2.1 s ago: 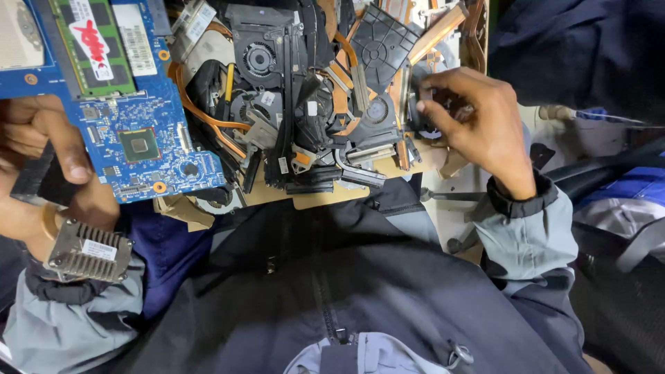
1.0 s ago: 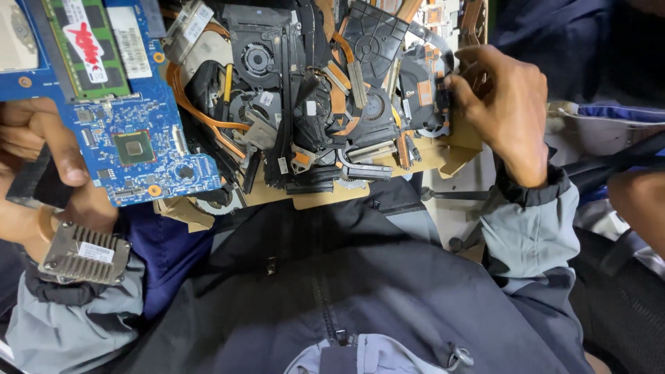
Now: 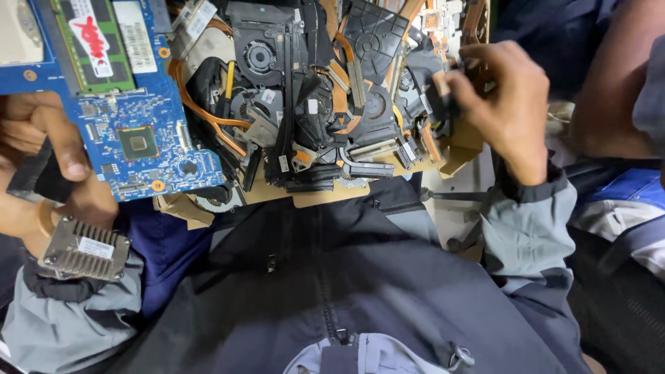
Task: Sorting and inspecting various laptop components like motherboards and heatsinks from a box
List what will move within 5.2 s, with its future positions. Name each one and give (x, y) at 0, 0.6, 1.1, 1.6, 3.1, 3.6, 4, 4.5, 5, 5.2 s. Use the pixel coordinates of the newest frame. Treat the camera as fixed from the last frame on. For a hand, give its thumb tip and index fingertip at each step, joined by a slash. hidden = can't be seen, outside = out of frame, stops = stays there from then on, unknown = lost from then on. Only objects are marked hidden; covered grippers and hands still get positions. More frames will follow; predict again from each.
blue laptop motherboard: (108, 87) (103, 86) (108, 85) (109, 83) (52, 184) (74, 190) (100, 196) (152, 208) (246, 122) (296, 90)
heatsink with silver ribbed plate: (69, 229) (66, 229) (69, 227) (68, 225) (102, 266) (119, 273) (135, 281) (160, 293) (214, 262) (224, 294)
black cooler assembly with copper patch: (434, 85) (430, 86) (494, 68) (356, 78) hidden hidden hidden hidden hidden hidden
cardboard box with laptop-print lid: (322, 133) (322, 133) (322, 133) (322, 133) (335, 13) (330, 29) (325, 45) stops
left hand: (2, 111)/(39, 140) (43, 98)/(59, 138) outside/(25, 139) (116, 144)/(66, 181) (43, 174)/(31, 222) unknown
right hand: (447, 72)/(462, 57) (434, 89)/(445, 66) (527, 62)/(546, 59) (540, 36)/(536, 29) (533, 62)/(531, 69) outside/(579, 86) outside/(650, 92) (549, 129)/(539, 112) (454, 68)/(450, 63) (441, 76)/(444, 64)

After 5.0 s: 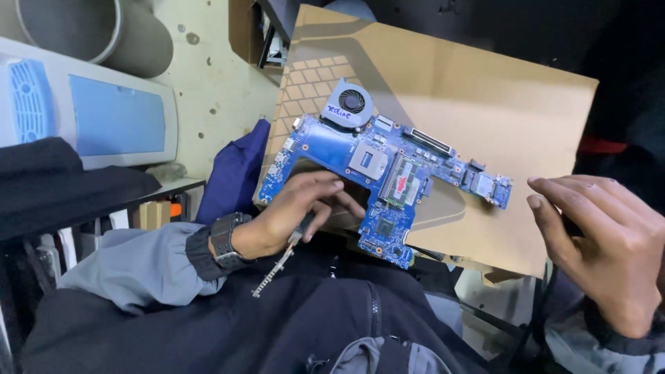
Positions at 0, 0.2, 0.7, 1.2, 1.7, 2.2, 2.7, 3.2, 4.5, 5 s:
blue laptop motherboard: (384, 166) (409, 152) stops
heatsink with silver ribbed plate: (286, 255) (280, 284) (395, 196) (382, 194) (395, 190) (378, 178) (366, 161) (364, 163) (363, 166) (366, 168)
left hand: (342, 180)/(345, 202) (335, 211)/(345, 242) (443, 115)/(448, 134) (413, 88)/(421, 117) (405, 168)/(404, 145) (346, 185)/(354, 180) (346, 180)/(342, 167) (344, 185)/(342, 167) (336, 182)/(339, 166) (338, 181)/(343, 170)
right hand: (536, 190)/(534, 185) (523, 191)/(528, 184) (398, 246)/(402, 207) (392, 216)/(392, 179) (426, 197)/(417, 176) (432, 196)/(435, 147) (440, 181)/(435, 164) (436, 188)/(430, 170) stops

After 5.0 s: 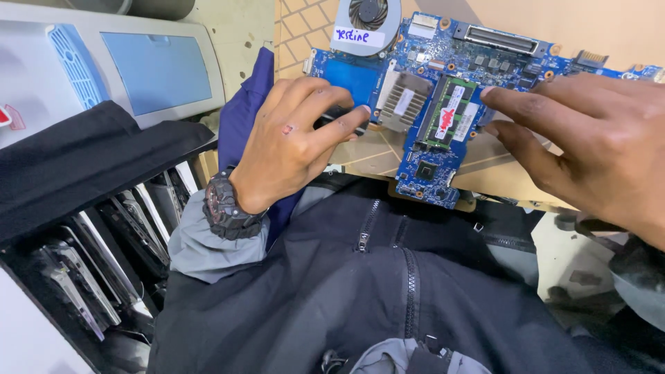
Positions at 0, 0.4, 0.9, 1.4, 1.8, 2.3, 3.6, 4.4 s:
heatsink with silver ribbed plate: (393, 104) (391, 147) (392, 150) (404, 157) outside hidden outside outside
left hand: (356, 126)/(362, 110) (366, 139)/(385, 133) (369, 133)/(388, 105) (376, 141)/(401, 115) outside unknown
right hand: (498, 126)/(488, 97) (440, 167)/(421, 133) (433, 162)/(426, 142) (462, 167)/(442, 142) (568, 151)/(554, 121) (583, 130)/(566, 104) unknown

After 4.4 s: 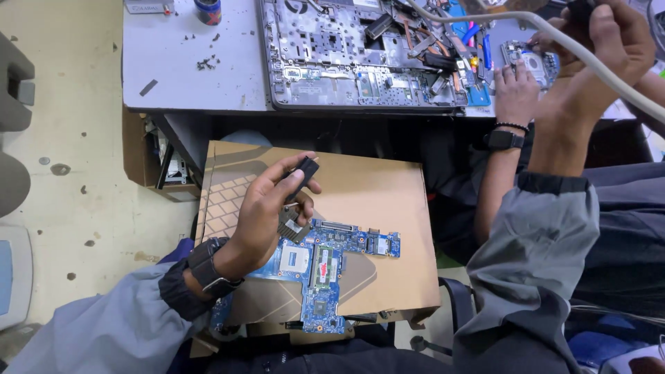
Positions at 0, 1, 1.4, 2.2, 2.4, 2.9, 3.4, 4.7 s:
heatsink with silver ribbed plate: (296, 208) (294, 188) (301, 195) (309, 202) (310, 203) (303, 192) (300, 168) (281, 155)
heatsink with curved copper pipe and silver plate: (530, 8) (323, 211) (313, 224) (319, 230) (320, 229) (301, 205) (285, 218) (282, 209)
left hand: (299, 174)/(314, 156) (315, 179)/(322, 153) (327, 190)/(331, 172) (333, 202)/(337, 187) (334, 203)/(338, 192) (305, 166)/(326, 155) (278, 155)/(313, 150) (260, 152)/(287, 136)
right hand: (599, 12)/(592, 9) (342, 281)/(337, 277) (357, 242)/(356, 241) (356, 241)/(354, 233) (355, 240)/(353, 232) (408, 181)/(405, 173) (439, 7)/(450, 7) (425, 153)/(422, 126)

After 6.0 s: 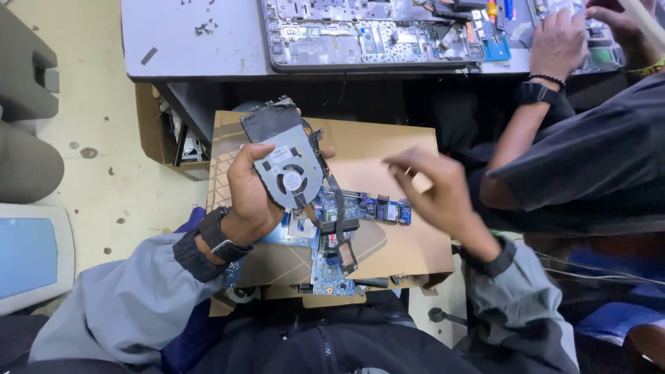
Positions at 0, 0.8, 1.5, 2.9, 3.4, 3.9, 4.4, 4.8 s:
silver fan with black heat pipe: (291, 171) (286, 168) (293, 169) (286, 185) (292, 180) (286, 176) (288, 177) (285, 169)
heatsink with black pipe and bracket: hidden hidden outside (292, 166) (292, 167) (286, 162) (288, 163) (290, 192)
straight copper heatsink with grey plate: outside outside outside outside (407, 8) (382, 49) (343, 110) (302, 156)
left hand: (271, 148)/(312, 132) (267, 143)/(310, 138) (277, 143)/(316, 142) (294, 139)/(316, 144) (293, 144)/(324, 149) (285, 140)/(315, 141) (297, 138)/(316, 141) (315, 157)/(305, 144)
right hand: (389, 169)/(381, 159) outside outside (309, 241)/(312, 210) (421, 17)/outside outside (344, 172)/(329, 172) (293, 216)/(287, 215)

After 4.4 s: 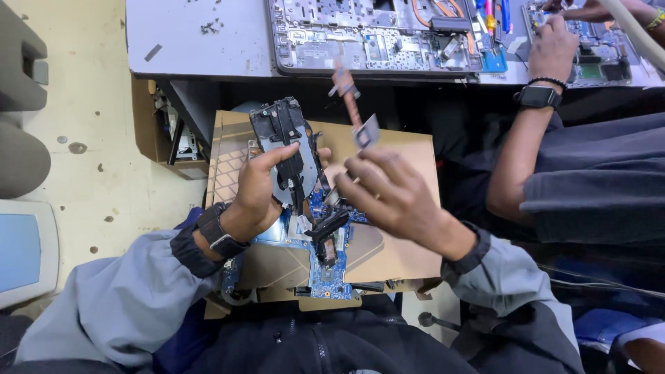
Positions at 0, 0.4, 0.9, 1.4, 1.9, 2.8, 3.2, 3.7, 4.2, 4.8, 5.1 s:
silver fan with black heat pipe: (291, 182) (289, 174) (295, 184) (299, 194) (298, 189) (225, 235) (203, 285) (198, 296) (201, 299) stops
heatsink with black pipe and bracket: (292, 168) (293, 197) (310, 219) (328, 241) (329, 235) (307, 272) (292, 325) (286, 326) (288, 321) stops
straight copper heatsink with grey plate: (356, 119) (311, 161) (318, 169) (315, 168) (311, 162) (244, 201) (221, 266) stops
black heatsink with gridded plate: (450, 24) (450, 24) (450, 24) hidden hidden (372, 185) (339, 225) (329, 235) (328, 234) stops
left hand: (302, 143)/(320, 147) (319, 163)/(310, 150) (325, 167)/(304, 153) (318, 163)/(305, 138) (313, 156)/(301, 133) (231, 192)/(224, 170) (205, 265)/(197, 231) (206, 267)/(195, 236) (206, 267)/(199, 244) stops
right hand: (351, 180)/(336, 178) (298, 222)/(292, 220) (293, 234)/(285, 228) (411, 8)/(423, 11) unknown

